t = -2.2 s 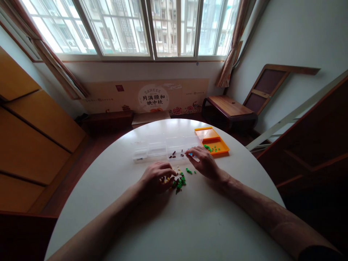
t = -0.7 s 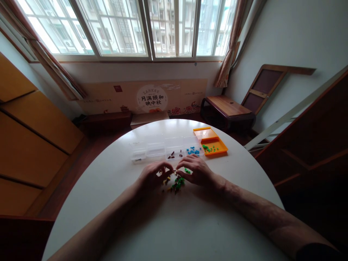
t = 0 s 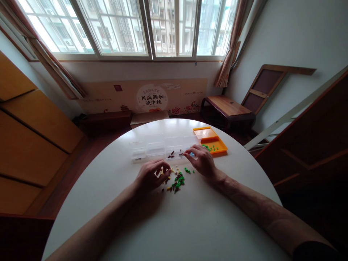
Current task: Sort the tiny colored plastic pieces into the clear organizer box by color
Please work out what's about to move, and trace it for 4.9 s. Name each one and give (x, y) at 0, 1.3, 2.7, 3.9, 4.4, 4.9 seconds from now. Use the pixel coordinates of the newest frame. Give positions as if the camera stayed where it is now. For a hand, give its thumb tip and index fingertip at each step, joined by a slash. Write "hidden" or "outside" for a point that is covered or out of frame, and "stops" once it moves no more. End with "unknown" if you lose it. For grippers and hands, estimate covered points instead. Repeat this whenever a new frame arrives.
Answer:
tiny brown plastic piece: hidden hidden hidden (175, 170) (180, 158) hidden
left hand: (170, 171)/(168, 173) (164, 177)/(166, 174) (161, 175)/(162, 173) (172, 171)/(172, 170) (167, 168)/(166, 168) (155, 175)/(158, 173)
right hand: (184, 154)/(186, 155) (180, 174)/(181, 174) (180, 175)/(181, 175) (177, 173)/(179, 169) (182, 159)/(183, 160) (185, 158)/(185, 158)

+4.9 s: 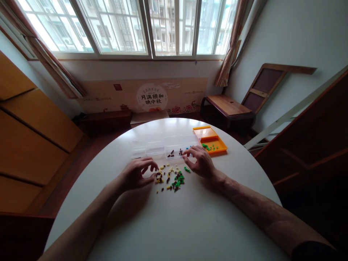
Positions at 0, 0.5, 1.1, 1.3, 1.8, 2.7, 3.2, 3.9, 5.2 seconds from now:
tiny brown plastic piece: hidden (156, 169) (172, 169) (173, 170) (173, 171) (182, 153) hidden hidden hidden
tiny brown plastic piece: hidden hidden hidden hidden hidden (164, 166) (164, 165) (173, 170) hidden
left hand: (154, 174)/(157, 172) (155, 169)/(155, 169) (172, 172)/(170, 172) (172, 173)/(170, 174) (171, 173)/(170, 174) (162, 165)/(161, 164) (163, 165)/(162, 167) (172, 171)/(172, 172) (157, 170)/(159, 170)
right hand: (184, 157)/(185, 157) (185, 158)/(184, 159) (175, 174)/(174, 169) (175, 172)/(175, 170) (174, 174)/(175, 171) (182, 156)/(183, 155) (184, 158)/(182, 158) (175, 173)/(175, 171) (185, 158)/(182, 157)

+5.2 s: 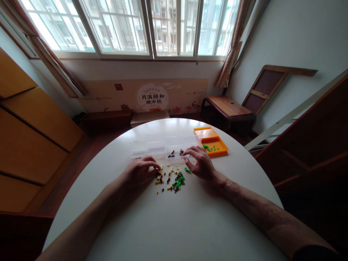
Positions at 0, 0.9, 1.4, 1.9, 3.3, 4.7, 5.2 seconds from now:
tiny brown plastic piece: (160, 170) (168, 166) (175, 172) (175, 170) hidden hidden hidden
tiny brown plastic piece: hidden hidden hidden hidden (171, 168) (185, 153) hidden
left hand: (158, 170)/(160, 171) (166, 167)/(166, 167) (173, 173)/(172, 173) (171, 172)/(171, 172) (170, 172)/(171, 170) (160, 172)/(160, 171) (160, 173)/(158, 175)
right hand: (187, 158)/(184, 158) (179, 169)/(178, 168) (177, 173)/(177, 172) (177, 172)/(177, 171) (178, 171)/(178, 169) (186, 154)/(187, 156) (187, 157)/(186, 158)

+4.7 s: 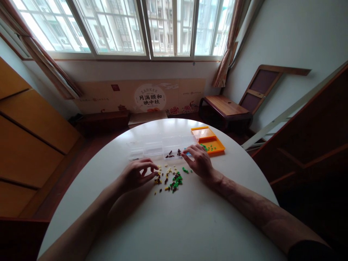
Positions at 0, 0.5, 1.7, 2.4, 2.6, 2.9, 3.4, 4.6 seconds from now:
tiny brown plastic piece: hidden (157, 172) (177, 157) hidden hidden hidden hidden hidden
tiny brown plastic piece: hidden hidden hidden (159, 182) (159, 181) (160, 180) (169, 170) (182, 151)
left hand: (157, 173)/(157, 172) (157, 174)/(155, 176) (160, 176)/(158, 178) (156, 182)/(157, 181) (154, 181)/(156, 180) (157, 179)/(159, 180) (166, 171)/(167, 171) (156, 170)/(156, 171)
right hand: (182, 154)/(184, 156) (183, 157)/(183, 158) (180, 158)/(180, 160) (184, 157)/(183, 158) (184, 157)/(183, 158) (184, 158)/(182, 160) (176, 171)/(175, 171) (183, 153)/(183, 153)

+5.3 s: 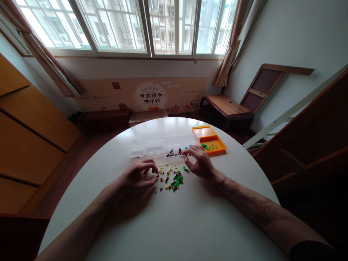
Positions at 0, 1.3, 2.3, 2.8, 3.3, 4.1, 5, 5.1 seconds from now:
tiny brown plastic piece: (158, 176) (172, 173) (178, 157) hidden hidden hidden hidden hidden
tiny brown plastic piece: hidden hidden hidden hidden (159, 168) (172, 171) (172, 171) (175, 166)
left hand: (155, 178)/(156, 176) (170, 176)/(170, 175) (150, 171)/(153, 173) (151, 180)/(152, 179) (157, 170)/(157, 170) (170, 173)/(170, 173) (169, 172)/(168, 173) (166, 172)/(167, 173)
right hand: (186, 157)/(183, 157) (175, 176)/(174, 174) (181, 158)/(181, 159) (184, 154)/(184, 156) (183, 157)/(183, 160) (175, 174)/(174, 173) (175, 172)/(176, 173) (177, 167)/(178, 169)

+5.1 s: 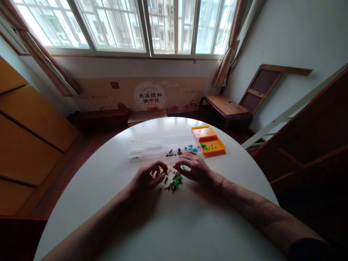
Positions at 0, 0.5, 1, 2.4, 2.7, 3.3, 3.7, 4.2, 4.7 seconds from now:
tiny brown plastic piece: (174, 167) (181, 150) hidden hidden hidden hidden hidden hidden hidden
tiny brown plastic piece: hidden (165, 180) (166, 180) (169, 169) (171, 171) (173, 168) (177, 157) hidden hidden
tiny brown plastic piece: hidden hidden hidden hidden hidden hidden (162, 173) (163, 173) (167, 168)
left hand: (165, 173)/(166, 173) (162, 178)/(162, 177) (164, 181)/(165, 181) (167, 171)/(168, 170) (170, 173)/(169, 172) (167, 169)/(168, 168) (158, 171)/(160, 172) (160, 175)/(162, 175) (165, 169)/(165, 169)
right hand: (176, 168)/(177, 170) (184, 154)/(180, 151) (185, 156)/(182, 156) (175, 172)/(175, 169) (173, 175)/(173, 171) (176, 170)/(176, 169) (180, 158)/(180, 159) (182, 156)/(182, 156) (178, 166)/(175, 166)

